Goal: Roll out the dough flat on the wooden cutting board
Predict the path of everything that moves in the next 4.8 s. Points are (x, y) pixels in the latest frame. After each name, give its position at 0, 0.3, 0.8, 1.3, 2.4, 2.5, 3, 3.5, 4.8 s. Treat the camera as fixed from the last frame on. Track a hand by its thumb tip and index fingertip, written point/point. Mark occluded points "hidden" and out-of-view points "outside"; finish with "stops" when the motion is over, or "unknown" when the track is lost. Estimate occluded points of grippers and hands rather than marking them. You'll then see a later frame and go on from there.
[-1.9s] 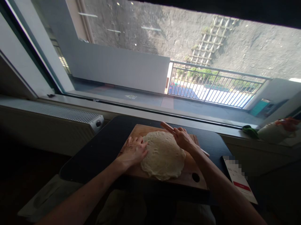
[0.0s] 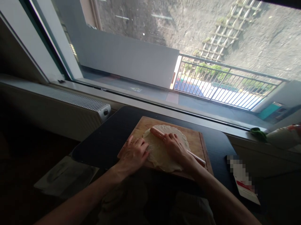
wooden rolling pin: (177, 146) (178, 147) (189, 153) (194, 166) (197, 165) (196, 165) (192, 164) (188, 167) (215, 148)
left hand: (149, 152)/(149, 149) (146, 156)/(145, 158) (158, 165)/(159, 167) (155, 152)/(155, 153) (155, 153)/(155, 153) (155, 153)/(155, 153) (153, 149)/(157, 152) (150, 149)/(156, 152) (164, 152)/(168, 149)
right hand: (168, 141)/(165, 139) (167, 145)/(164, 142) (181, 152)/(176, 148) (191, 172)/(183, 167) (194, 172)/(186, 168) (194, 171)/(186, 167) (189, 172)/(180, 167) (181, 172)/(174, 169) (205, 146)/(203, 145)

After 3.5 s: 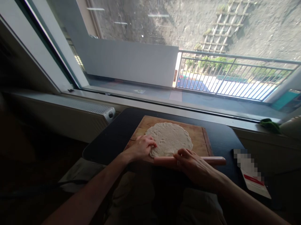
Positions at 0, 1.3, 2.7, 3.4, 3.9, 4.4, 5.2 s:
wooden rolling pin: (189, 161) (217, 142) (203, 149) (198, 139) (196, 131) (192, 129) (180, 123)
left hand: (151, 145)/(158, 148) (165, 148)/(170, 145) (183, 140)/(182, 133) (184, 141)/(182, 133) (178, 140)/(176, 132) (177, 140)/(176, 132) (159, 142)/(161, 134)
right hand: (182, 166)/(175, 163) (207, 140)/(205, 139) (195, 141)/(195, 139) (190, 132)/(189, 131) (186, 128)/(186, 128) (182, 126)/(183, 127) unknown

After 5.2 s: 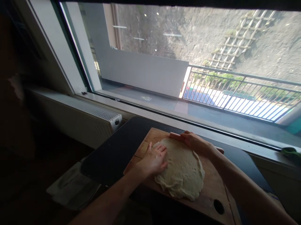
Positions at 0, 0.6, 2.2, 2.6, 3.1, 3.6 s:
wooden rolling pin: (191, 141) (182, 135) (195, 142) (200, 146) (191, 140) (178, 136)
left hand: (167, 164)/(170, 153) (162, 166)/(165, 154) (159, 140)/(159, 142) (169, 140)/(164, 142) (158, 146)/(154, 146) (151, 152)/(151, 148)

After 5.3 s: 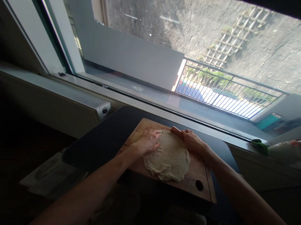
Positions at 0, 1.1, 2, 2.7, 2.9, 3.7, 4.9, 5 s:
wooden rolling pin: (192, 143) (196, 152) (202, 170) (207, 185) (196, 184) (215, 205) (204, 191) (196, 189)
left hand: (160, 144)/(161, 138) (163, 145)/(163, 139) (163, 146)/(163, 139) (184, 149)/(188, 147) (174, 146)/(176, 143) (186, 163)/(187, 162) (161, 152)/(163, 147) (156, 154)/(161, 147)
right hand: (184, 139)/(180, 132) (188, 146)/(183, 136) (192, 151)/(193, 149) (198, 164)/(199, 160) (194, 164)/(194, 161) (203, 181)/(202, 176) (196, 195)/(181, 179) (188, 191)/(174, 178)

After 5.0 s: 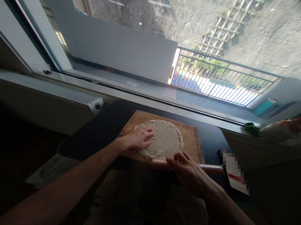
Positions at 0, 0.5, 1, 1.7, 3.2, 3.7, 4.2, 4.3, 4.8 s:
wooden rolling pin: (187, 167) (186, 170) (192, 159) (183, 160) (176, 156) (195, 153) (197, 156) stops
left hand: (150, 141)/(155, 135) (150, 143)/(156, 137) (153, 152)/(153, 153) (140, 144)/(141, 143) (138, 141)/(141, 143) (146, 155)/(149, 152) (150, 162)/(151, 158) (149, 162)/(151, 158) (157, 164)/(161, 156)
right hand: (180, 170)/(167, 160) (169, 169)/(162, 159) (180, 155)/(175, 147) (169, 161)/(162, 156) (164, 161)/(157, 156) (178, 152)/(172, 146) (181, 153)/(176, 150) stops

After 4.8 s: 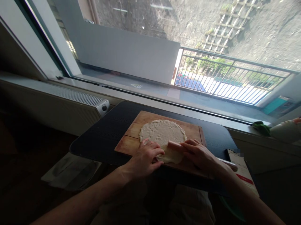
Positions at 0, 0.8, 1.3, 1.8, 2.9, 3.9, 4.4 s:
wooden rolling pin: (201, 156) (202, 155) (207, 149) (208, 149) (210, 153) stops
left hand: (161, 162)/(165, 155) (167, 161)/(167, 159) (173, 159)/(175, 158) (181, 161)/(180, 156) (190, 146)/(189, 146) (191, 141)/(185, 139) (190, 141)/(185, 138)
right hand: (185, 153)/(181, 151) (186, 154)/(181, 150) (191, 141)/(188, 138) (193, 139)/(192, 137) (197, 138)/(198, 137) stops

